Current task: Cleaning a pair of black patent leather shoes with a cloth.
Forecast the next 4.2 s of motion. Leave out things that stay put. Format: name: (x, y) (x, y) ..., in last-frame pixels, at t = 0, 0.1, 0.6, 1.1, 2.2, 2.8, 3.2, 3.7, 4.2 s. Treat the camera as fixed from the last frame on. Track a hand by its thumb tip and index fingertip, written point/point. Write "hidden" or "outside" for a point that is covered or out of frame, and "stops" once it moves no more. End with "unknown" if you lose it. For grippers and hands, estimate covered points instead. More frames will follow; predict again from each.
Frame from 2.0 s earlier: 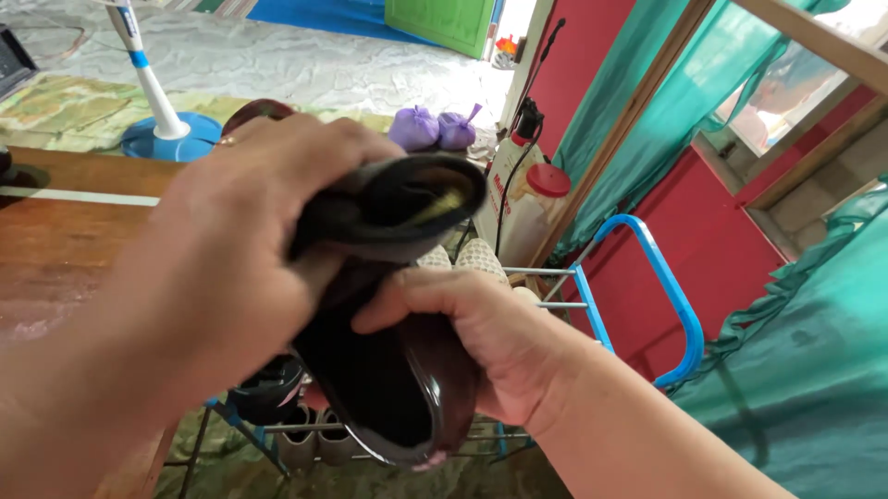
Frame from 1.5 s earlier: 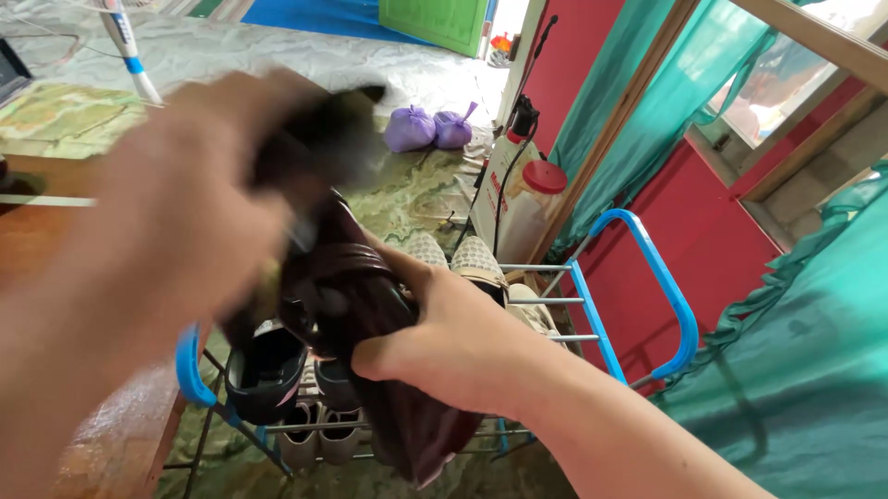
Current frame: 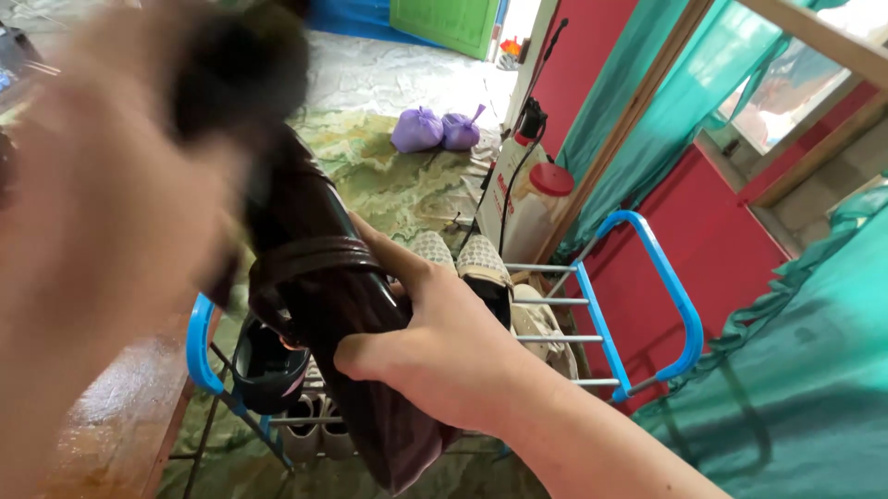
black patent buckle shoe: (330, 291) (353, 298) (352, 296) (341, 291) (306, 265) (328, 263) (343, 273) (341, 264) (338, 271)
grey and yellow cloth: (236, 97) (360, 174) (352, 164) (326, 131) (167, 104) (166, 100) (234, 101) (209, 108) (178, 111)
left hand: (259, 135)/(247, 32) (299, 193)/(342, 120) (292, 170)/(301, 92) (279, 139)/(286, 54) (293, 117)/(335, 47) (198, 119)/(217, 43) (249, 94)/(254, 45) (255, 69)/(230, 18) (204, 52)/(187, 29)
right hand: (350, 359)/(334, 217) (351, 356)/(349, 224) (348, 335)/(322, 242) (367, 315)/(344, 266) (344, 338)/(317, 193) (369, 352)/(342, 197) (376, 348)/(360, 204) (390, 316)/(361, 274) (391, 328)/(360, 276)

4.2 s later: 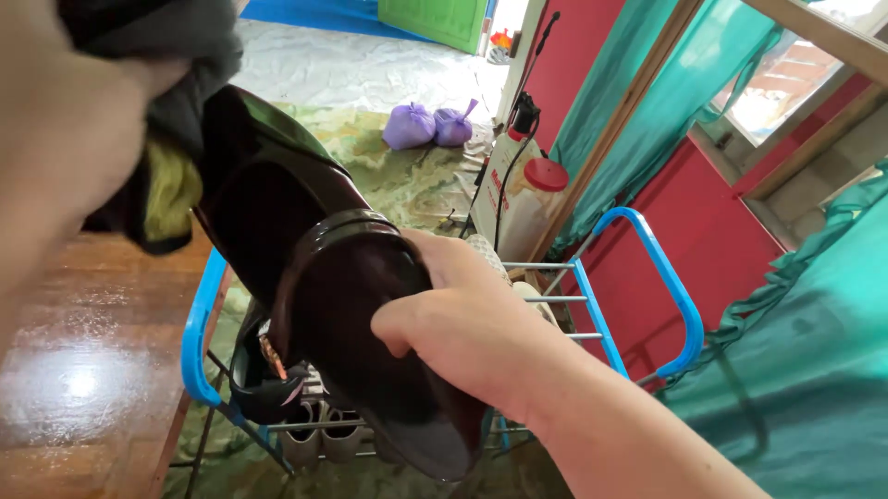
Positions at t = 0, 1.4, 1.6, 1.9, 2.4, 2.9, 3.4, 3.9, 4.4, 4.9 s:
black patent buckle shoe: (333, 277) (357, 300) (416, 299) (406, 280) (402, 271) (454, 262) (438, 251) (412, 291) (385, 278) (339, 283)
grey and yellow cloth: (166, 118) (253, 144) (288, 210) (226, 120) (235, 122) (307, 141) (262, 153) (357, 133) (244, 109) (236, 82)
left hand: (191, 58)/(173, 35) (277, 121)/(267, 69) (280, 216)/(311, 159) (258, 66)/(251, 21) (293, 167)/(327, 74) (298, 84)/(261, 132) (263, 147)/(245, 171) (345, 109)/(374, 76) (338, 103)/(342, 38) (330, 118)/(345, 37)
right hand: (388, 334)/(356, 282) (400, 324)/(382, 206) (442, 300)/(417, 237) (440, 289)/(384, 282) (439, 259)/(368, 263) (480, 225)/(396, 219) (456, 224)/(380, 252) (445, 241)/(409, 219) (432, 242)/(402, 195) (390, 268)/(375, 184)

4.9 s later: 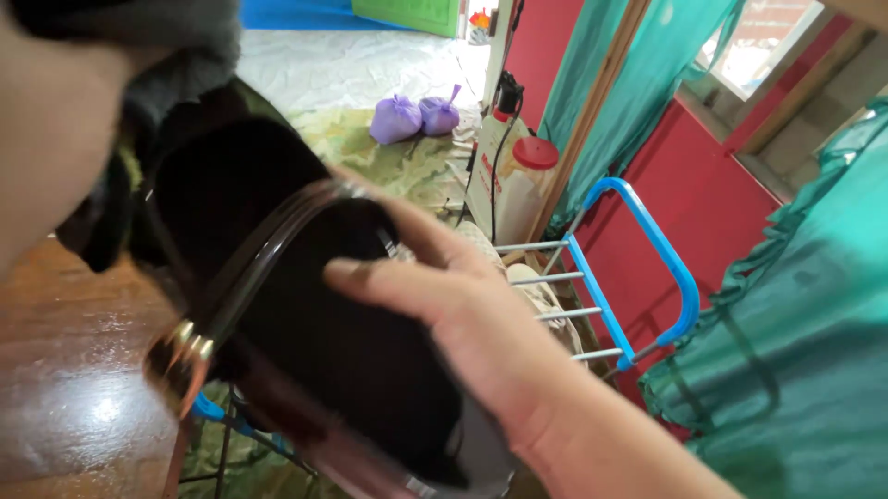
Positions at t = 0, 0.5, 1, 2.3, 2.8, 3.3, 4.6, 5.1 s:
black patent buckle shoe: (298, 291) (309, 333) (327, 349) (391, 241) (306, 312) (299, 255) (311, 318) (313, 313)
grey and yellow cloth: (146, 90) (259, 101) (423, 197) (211, 147) (164, 115) (108, 103) (182, 177) (177, 146)
left hand: (262, 118)/(263, 27) (229, 111)/(234, 54) (344, 202)/(382, 108) (193, 67)/(172, 29) (239, 77)/(253, 53) (121, 36)/(80, 36) (230, 183)/(262, 156) (217, 135)/(213, 95)
right hand: (348, 271)/(329, 182) (319, 323)/(299, 195) (347, 310)/(344, 268) (413, 247)/(427, 208) (369, 304)/(337, 218) (353, 259)/(336, 191) (356, 299)/(333, 235) (348, 281)/(326, 228)

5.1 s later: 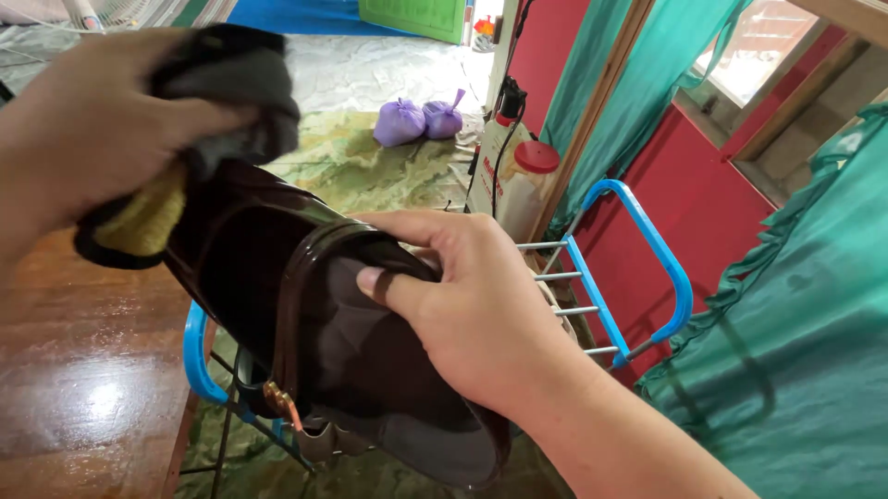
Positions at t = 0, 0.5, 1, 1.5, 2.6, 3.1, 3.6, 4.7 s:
black patent buckle shoe: (326, 312) (435, 253) (446, 281) (502, 175) (486, 209) (475, 231) (438, 234) (511, 292)
grey and yellow cloth: (194, 146) (331, 238) (367, 201) (421, 261) (432, 298) (386, 167) (346, 259) (509, 365)
left hand: (235, 136)/(231, 96) (348, 225)/(320, 152) (349, 234)/(387, 159) (387, 279)/(425, 174) (402, 332)/(459, 252) (372, 191)/(373, 113) (343, 215)/(331, 183) (502, 368)/(515, 322)
right hand: (362, 282)/(340, 229) (446, 233)/(428, 217) (456, 234)/(429, 243) (503, 166)/(461, 151) (485, 214)/(460, 170) (431, 176)/(348, 184) (377, 193)/(331, 192) (544, 300)/(546, 281)

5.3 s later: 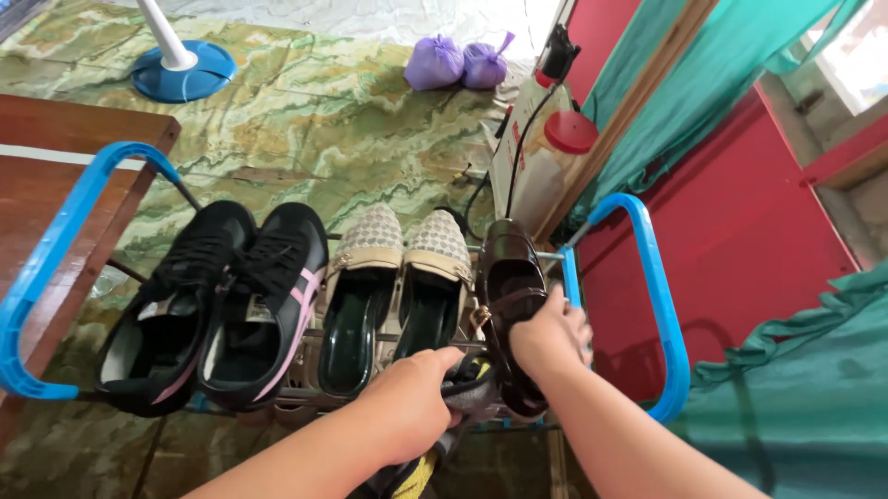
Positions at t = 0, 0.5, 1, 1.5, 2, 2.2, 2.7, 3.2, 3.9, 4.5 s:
black patent buckle shoe: (513, 305) (550, 261) stops
black patent buckle shoe: outside outside outside outside outside outside outside (123, 102) (269, 178) (264, 131)
grey and yellow cloth: (458, 405) (194, 306) outside outside (20, 289) (3, 333) outside outside (191, 240) (180, 273)
left hand: (453, 415)/(463, 364) (223, 258)/(227, 236) outside outside outside/(38, 262) outside/(15, 295) outside outside (183, 156)/(236, 90) (161, 214)/(215, 155)
right hand: (528, 327)/(562, 283) (223, 208)/(230, 214) outside outside (16, 174)/(30, 151) (32, 213)/(92, 172) outside (269, 140)/(221, 144) (337, 184)/(301, 189) (338, 196)/(306, 198)

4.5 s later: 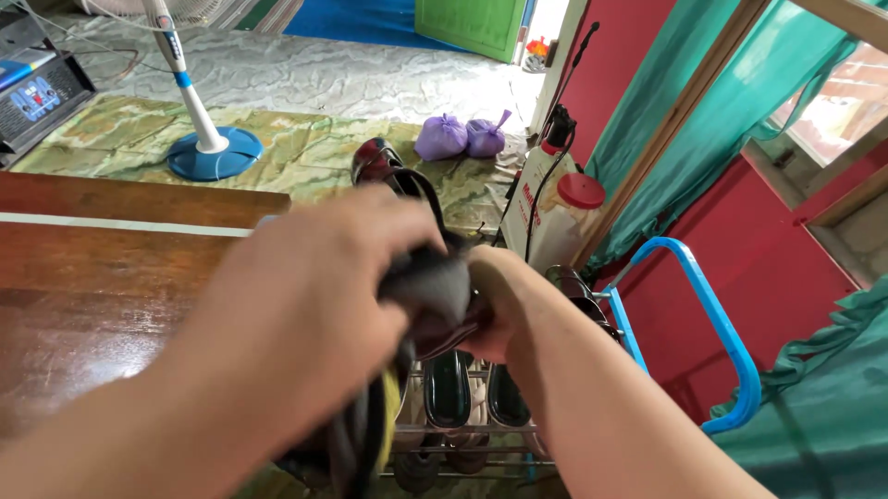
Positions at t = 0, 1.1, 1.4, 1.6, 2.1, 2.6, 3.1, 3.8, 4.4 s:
black patent buckle shoe: (416, 229) (459, 210) (488, 227) (501, 222) (472, 231) (483, 231) (505, 220) (493, 220) (505, 218)
grey and yellow cloth: (395, 333) (428, 321) (396, 289) (453, 312) (363, 280) (425, 272) (431, 288) (395, 275) (441, 281)
left hand: (384, 293)/(412, 250) (389, 279)/(421, 241) (430, 313)/(459, 261) (421, 316)/(452, 257) (366, 259)/(390, 212) (408, 267)/(408, 213) (417, 316)/(417, 251) (392, 281)/(400, 229) (403, 286)/(419, 195)
right hand: (436, 268)/(408, 271) (463, 241)/(426, 232) (467, 227)/(436, 206) (472, 231)/(434, 207) (467, 242)/(437, 223) (451, 259)/(420, 232) (454, 239)/(416, 213) (480, 228)/(432, 204) (455, 244)/(432, 224)

